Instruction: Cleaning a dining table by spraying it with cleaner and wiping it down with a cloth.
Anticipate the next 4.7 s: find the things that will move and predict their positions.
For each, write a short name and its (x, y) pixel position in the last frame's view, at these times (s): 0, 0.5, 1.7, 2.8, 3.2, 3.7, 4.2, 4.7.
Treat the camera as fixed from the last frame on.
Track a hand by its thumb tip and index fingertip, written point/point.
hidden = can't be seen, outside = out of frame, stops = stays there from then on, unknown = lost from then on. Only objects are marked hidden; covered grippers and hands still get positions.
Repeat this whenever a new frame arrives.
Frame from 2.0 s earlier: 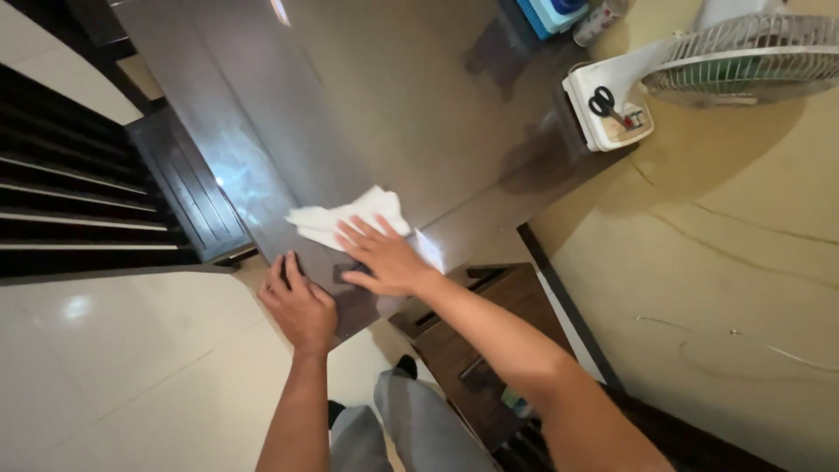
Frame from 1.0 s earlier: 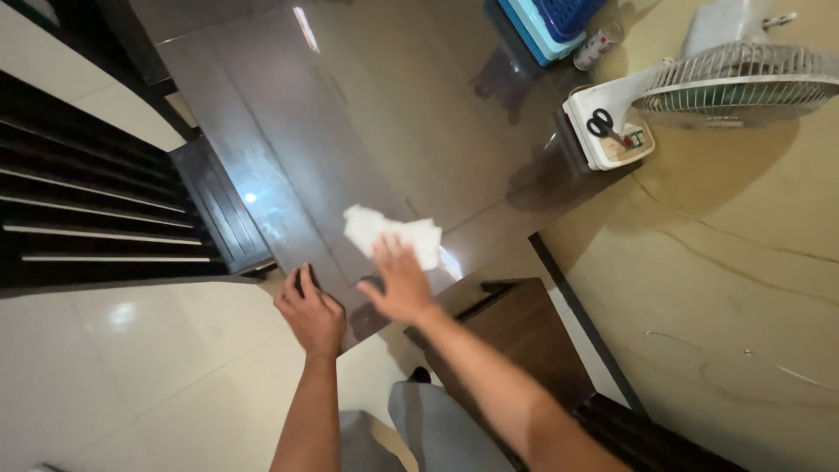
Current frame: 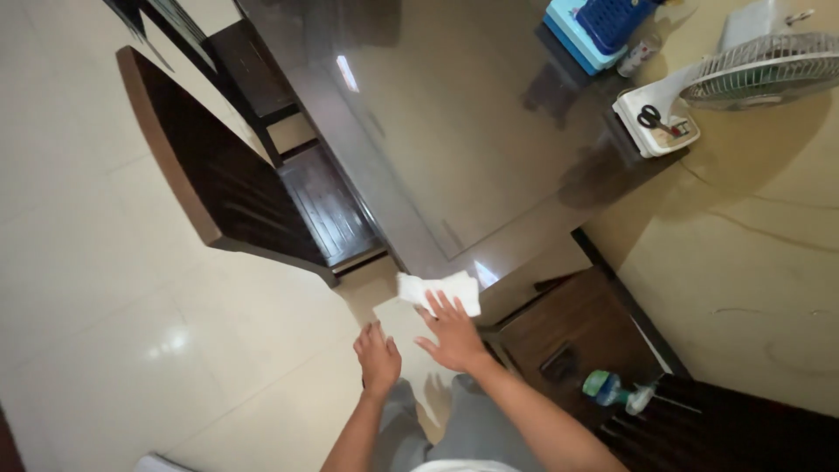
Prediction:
white paper towel: (439, 292) (474, 233) (389, 246) (457, 239) (369, 216) (416, 212) (443, 281) (367, 189)
left hand: (390, 339)/(376, 319) (377, 350)/(372, 334) (266, 260)/(274, 264) (250, 146)/(252, 145) (289, 111)/(288, 113) (282, 106)/(281, 106) (294, 145)/(296, 145) (293, 149)/(297, 144)
right hand: (417, 339)/(423, 302) (433, 252)/(455, 226) (363, 286)/(376, 248) (411, 239)/(443, 227) (334, 243)/(356, 215) (366, 209)/(404, 205) (402, 269)/(432, 269) (328, 197)/(354, 185)

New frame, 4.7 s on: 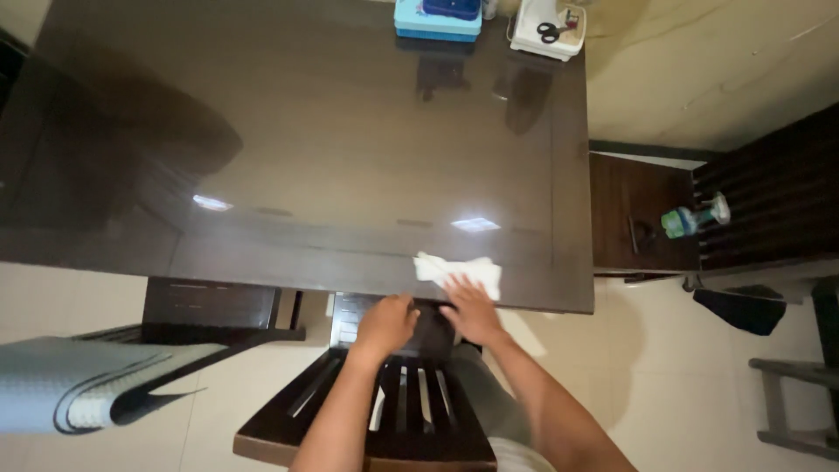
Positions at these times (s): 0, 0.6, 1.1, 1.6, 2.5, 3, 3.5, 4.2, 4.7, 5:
white paper towel: (459, 274) (493, 176) (506, 216) (461, 173) (470, 135) (509, 167) (478, 109) (506, 125) (393, 127) (429, 164)
left hand: (417, 313)/(409, 307) (419, 313)/(409, 307) (425, 311)/(411, 304) (437, 265)/(438, 253) (397, 227)/(389, 214) (397, 225)/(391, 208) (395, 226)/(391, 207) stops
right hand: (443, 310)/(445, 281) (451, 195)/(475, 177) (478, 245)/(491, 218) (429, 206)/(445, 183) (427, 164)/(453, 136) (486, 199)/(497, 171) (444, 133)/(461, 112) (484, 154)/(493, 129) (377, 159)/(379, 145) (427, 189)/(423, 184)

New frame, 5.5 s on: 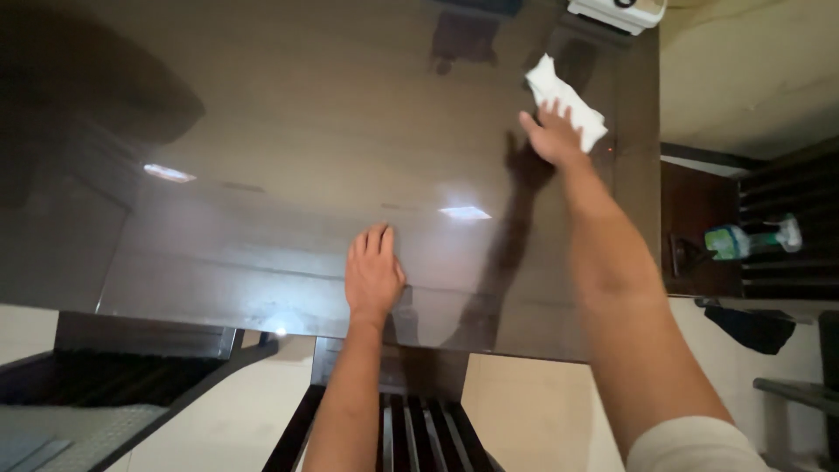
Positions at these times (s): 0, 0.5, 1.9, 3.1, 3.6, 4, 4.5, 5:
white paper towel: (565, 104) (396, 193) (577, 354) (505, 311) (540, 344) (484, 313) (586, 336) (454, 363)
left hand: (391, 261)/(390, 231) (387, 266)/(384, 235) (407, 267)/(400, 241) (379, 347)/(333, 333) (392, 350)/(330, 334) (393, 347)/(337, 330) stops
right hand: (520, 119)/(544, 101) (392, 240)/(386, 210) (536, 389)/(552, 352) (470, 364)/(479, 323) (522, 380)/(527, 351) (449, 363)/(461, 323) (541, 357)/(559, 325) (440, 425)/(442, 379)

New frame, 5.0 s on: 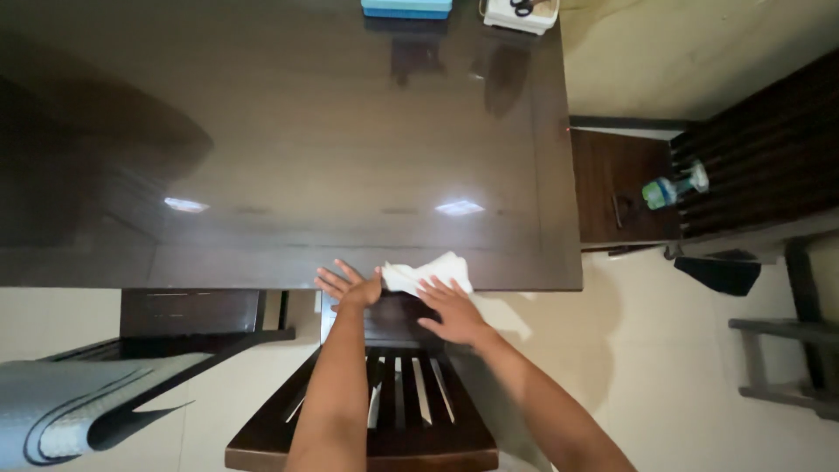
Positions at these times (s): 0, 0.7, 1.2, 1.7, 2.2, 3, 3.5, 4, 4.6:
white paper towel: (427, 275) (454, 257) (485, 275) (481, 274) (478, 279) (516, 330) (615, 329) (626, 335) (639, 313)
left hand: (380, 270)/(334, 263) (380, 270)/(332, 263) (379, 261)/(331, 252) (473, 263)/(472, 249) (470, 282)/(468, 256) (506, 317)/(516, 305) (602, 334)/(642, 340) (625, 334)/(615, 319) (638, 308)/(627, 301)
right hand: (421, 325)/(419, 290) (463, 283)/(446, 270) (506, 266)/(492, 256) (511, 268)/(496, 264) (497, 276)/(497, 260) (534, 324)/(537, 314) (622, 312)/(618, 310) (643, 334)/(655, 312) (660, 303)/(645, 296)

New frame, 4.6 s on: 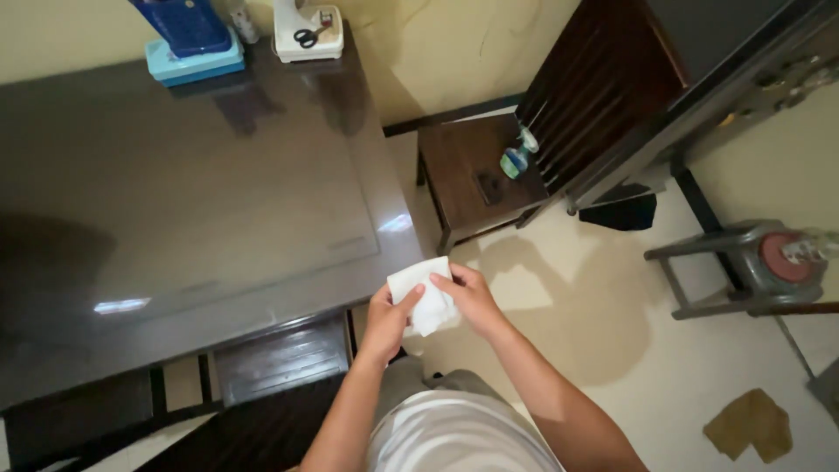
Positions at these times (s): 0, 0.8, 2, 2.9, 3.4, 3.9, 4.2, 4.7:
white paper towel: (423, 292) (415, 248) (404, 237) (381, 232) (355, 245) (340, 250) (344, 247) (344, 243)
spray bottle of blue cleaner: (518, 156) (518, 156) (512, 172) (508, 130) (438, 209) (413, 248) (404, 246) (410, 241)
left hand: (420, 289)/(419, 283) (410, 244)/(410, 238) (394, 233)/(388, 235) (372, 233)/(370, 229) (344, 245)/(341, 235) (329, 254)/(329, 245) (335, 252)/(334, 238) (333, 249)/(333, 234)
right hand: (434, 278)/(427, 274) (445, 217)/(442, 219) (516, 169)/(519, 159) (515, 121)/(521, 105) (443, 180)/(443, 161) (383, 227)/(373, 221) (365, 237)/(362, 229) (369, 237)/(367, 228)

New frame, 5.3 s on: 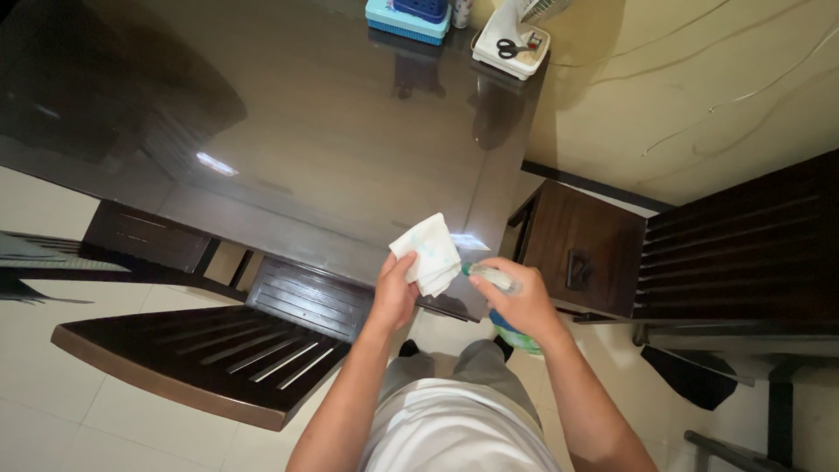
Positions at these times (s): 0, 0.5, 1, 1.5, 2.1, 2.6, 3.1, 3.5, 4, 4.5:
white paper towel: (427, 253) (437, 260) (444, 265) (492, 272) (533, 258) (511, 256) (509, 260) (500, 278) (419, 315) (447, 277)
spray bottle of blue cleaner: (507, 308) (486, 298) (524, 314) (579, 300) (638, 279) (624, 305) (626, 289) stops
left hand: (412, 253)/(418, 239) (423, 258)/(432, 247) (424, 258)/(435, 247) (476, 265)/(483, 257) (521, 255)/(520, 245) (501, 258)/(497, 247) (501, 265)/(498, 251) (490, 283)/(487, 269) (385, 351)/(378, 338) (261, 406)/(267, 390)
right hand: (472, 280)/(474, 272) (459, 278)/(462, 266) (495, 286)/(497, 278) (572, 281)/(573, 266) (647, 276)/(656, 271) (638, 300)/(642, 294) (638, 281)/(664, 271) (543, 273)/(525, 271) (430, 310)/(423, 307) (447, 283)/(449, 268)

